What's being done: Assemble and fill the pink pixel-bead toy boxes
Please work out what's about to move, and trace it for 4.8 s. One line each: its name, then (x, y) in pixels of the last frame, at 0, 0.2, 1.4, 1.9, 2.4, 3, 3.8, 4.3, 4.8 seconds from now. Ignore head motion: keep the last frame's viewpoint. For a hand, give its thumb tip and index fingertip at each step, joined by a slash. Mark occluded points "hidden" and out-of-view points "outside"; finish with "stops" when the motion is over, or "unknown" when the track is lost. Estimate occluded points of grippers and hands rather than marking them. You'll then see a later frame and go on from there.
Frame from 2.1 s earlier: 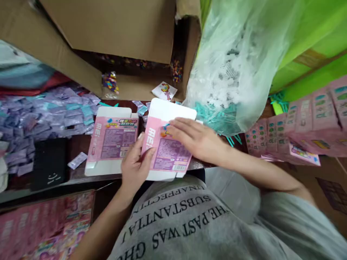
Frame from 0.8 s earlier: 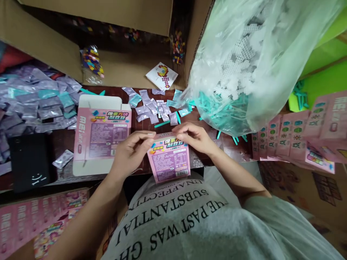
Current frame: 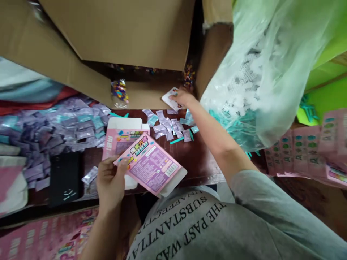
pink toy box: (152, 166) (144, 169) (144, 169) (142, 170) (132, 175) (149, 158) (173, 159) (141, 156) (163, 178)
pixel pattern card: (177, 98) (177, 98) (173, 128) (262, 74) (251, 95) (224, 146) (180, 146) hidden hidden
bag of colorful beads: (120, 92) (120, 92) (175, 144) (247, 93) (230, 115) (200, 152) (155, 152) (132, 152) (148, 168)
left hand: (127, 158)/(119, 158) (123, 151)/(109, 146) (181, 126)/(168, 114) (131, 174)/(155, 157) (142, 164)/(138, 153) (152, 176)/(140, 144) (184, 169)/(151, 149) (171, 176)/(120, 163) (159, 183)/(150, 180)

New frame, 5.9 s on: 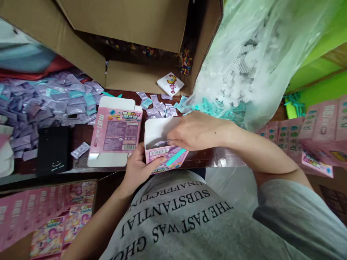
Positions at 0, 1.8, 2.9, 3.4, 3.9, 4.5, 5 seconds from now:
pink toy box: (165, 150) (175, 141) (176, 164) (177, 164) outside outside outside
stack of pink toy boxes: (312, 137) (312, 137) (312, 137) (312, 137) (312, 137) (334, 128) (330, 130)
left hand: (164, 156)/(155, 148) (173, 154)/(163, 149) (166, 147)/(160, 144) (173, 151)/(167, 149) (270, 131)/(267, 113) outside outside
right hand: (173, 138)/(181, 142) (169, 151)/(167, 152) (179, 144)/(182, 143) (186, 155)/(187, 151) unknown

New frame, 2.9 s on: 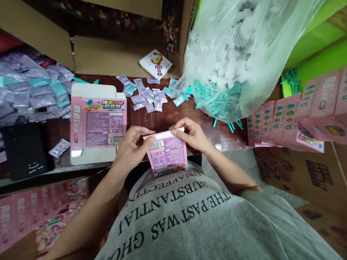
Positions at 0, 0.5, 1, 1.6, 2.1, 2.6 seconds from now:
pink toy box: (168, 153) (170, 154) outside outside outside outside
stack of pink toy boxes: (304, 116) (304, 116) (304, 116) (329, 103) (325, 106) (319, 109)
left hand: (155, 136)/(150, 134) (164, 140)/(158, 138) (268, 109)/(264, 90) outside outside outside/(324, 115)
right hand: (170, 132)/(174, 131) (180, 143)/(180, 139) unknown

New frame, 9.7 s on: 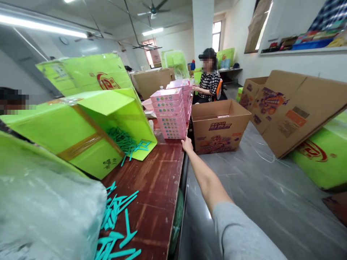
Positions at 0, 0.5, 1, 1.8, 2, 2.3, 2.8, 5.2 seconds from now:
stack of pink toy boxes: (171, 117) (153, 153) stops
right hand: (180, 142)/(184, 140) outside unknown

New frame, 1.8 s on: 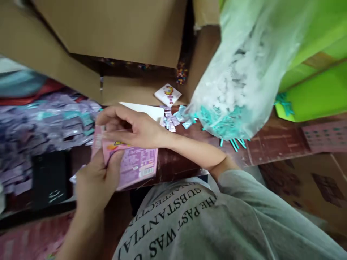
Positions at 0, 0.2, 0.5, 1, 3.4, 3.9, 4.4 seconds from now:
pink toy box: (130, 152) (148, 137) (180, 157) (181, 162) (165, 157) stops
pixel pattern card: hidden hidden hidden hidden (183, 121) (184, 118) (158, 90)
white plastic pegboard: hidden hidden hidden hidden hidden (201, 100) (189, 108)
right hand: (105, 135)/(96, 126) (166, 130)/(166, 109) (195, 150)/(188, 134) (191, 143)/(189, 142) (237, 98)/(236, 95) (205, 111)/(204, 111) (188, 118)/(189, 112)

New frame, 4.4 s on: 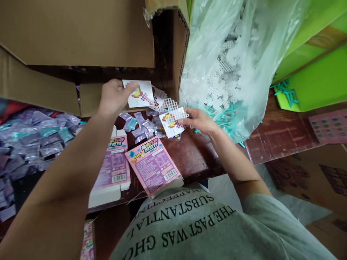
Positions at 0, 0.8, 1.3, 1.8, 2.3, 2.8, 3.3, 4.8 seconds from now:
pink toy box: (153, 166) (161, 155) (172, 173) (154, 195) (139, 170) (157, 164) (168, 163) (172, 177)
pixel pattern card: (139, 94) (142, 101) stops
pixel pattern card: (172, 124) (212, 166) (203, 185) hidden hidden hidden hidden hidden
white plastic pegboard: (175, 111) (204, 148) (192, 165) (159, 172) (132, 177) hidden hidden hidden
teal plastic tweezers: hidden hidden hidden hidden (159, 125) (167, 157) (179, 154) (176, 153)
left hand: (142, 84)/(130, 81) (161, 176)/(168, 140) (179, 183)/(162, 170) (125, 244)/(131, 174) (131, 184)/(114, 177) (153, 174)/(134, 163) (165, 177)/(148, 160) (164, 182)/(154, 166)
right hand: (175, 123)/(177, 116) (223, 167)/(214, 155) (188, 178)/(184, 164) (192, 118)/(190, 117) (162, 132)/(160, 126) (160, 143)/(163, 139) (176, 161)/(174, 155) (190, 168)/(186, 147)

